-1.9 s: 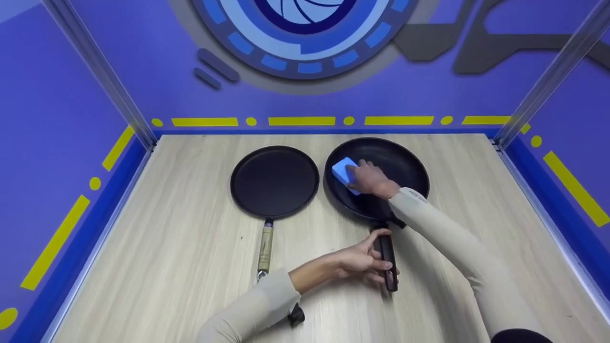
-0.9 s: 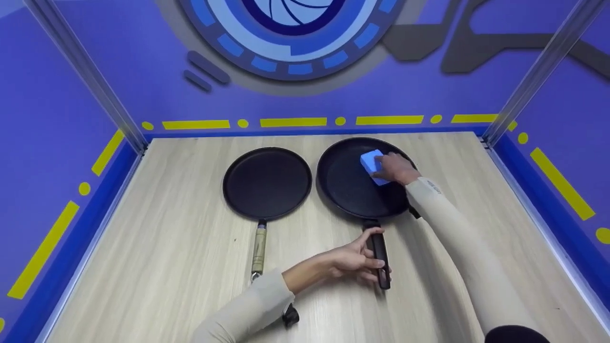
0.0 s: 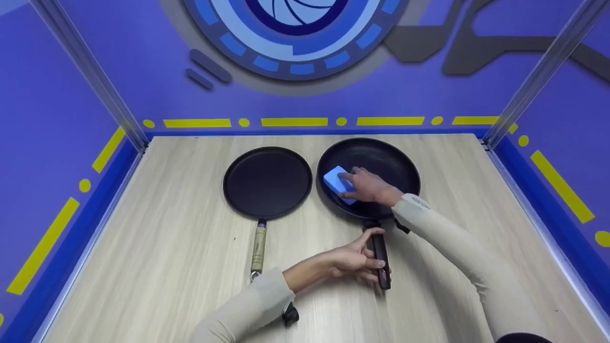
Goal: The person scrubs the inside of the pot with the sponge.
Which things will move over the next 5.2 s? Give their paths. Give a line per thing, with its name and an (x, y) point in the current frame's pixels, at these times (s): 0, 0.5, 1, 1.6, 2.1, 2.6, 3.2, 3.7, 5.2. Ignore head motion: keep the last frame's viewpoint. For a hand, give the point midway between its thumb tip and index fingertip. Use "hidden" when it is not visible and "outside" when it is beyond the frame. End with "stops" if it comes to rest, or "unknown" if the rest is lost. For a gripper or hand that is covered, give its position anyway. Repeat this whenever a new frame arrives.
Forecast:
blue sponge: (340, 184) (375, 170) (358, 176) (364, 180) (374, 191) (343, 189) (375, 202) (385, 174) (352, 199)
right hand: (343, 189) (376, 174) (361, 181) (368, 184) (376, 195) (346, 195) (379, 208) (389, 178) (356, 206)

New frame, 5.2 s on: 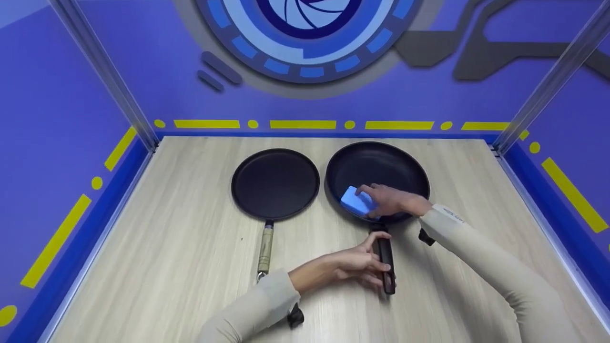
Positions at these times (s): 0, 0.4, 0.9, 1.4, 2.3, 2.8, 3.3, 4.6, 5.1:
blue sponge: (359, 203) (348, 181) (370, 156) (402, 167) (386, 213) (354, 202) (338, 176) (378, 175) (384, 188)
right hand: (363, 209) (350, 189) (372, 164) (401, 175) (384, 215) (355, 200) (338, 171) (376, 176) (384, 190)

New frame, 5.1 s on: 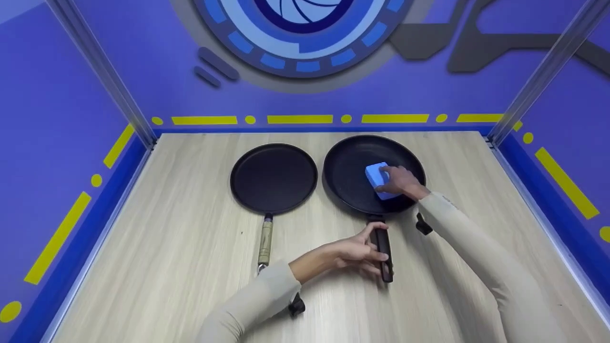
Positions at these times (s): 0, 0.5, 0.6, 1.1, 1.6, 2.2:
blue sponge: (381, 180) (390, 174) (396, 172) (432, 167) (446, 180) (445, 193)
left hand: (391, 245) (392, 246) (392, 246) (390, 243) (372, 230) (338, 218)
right hand: (381, 182) (394, 176) (399, 175) (436, 170) (451, 182) (449, 194)

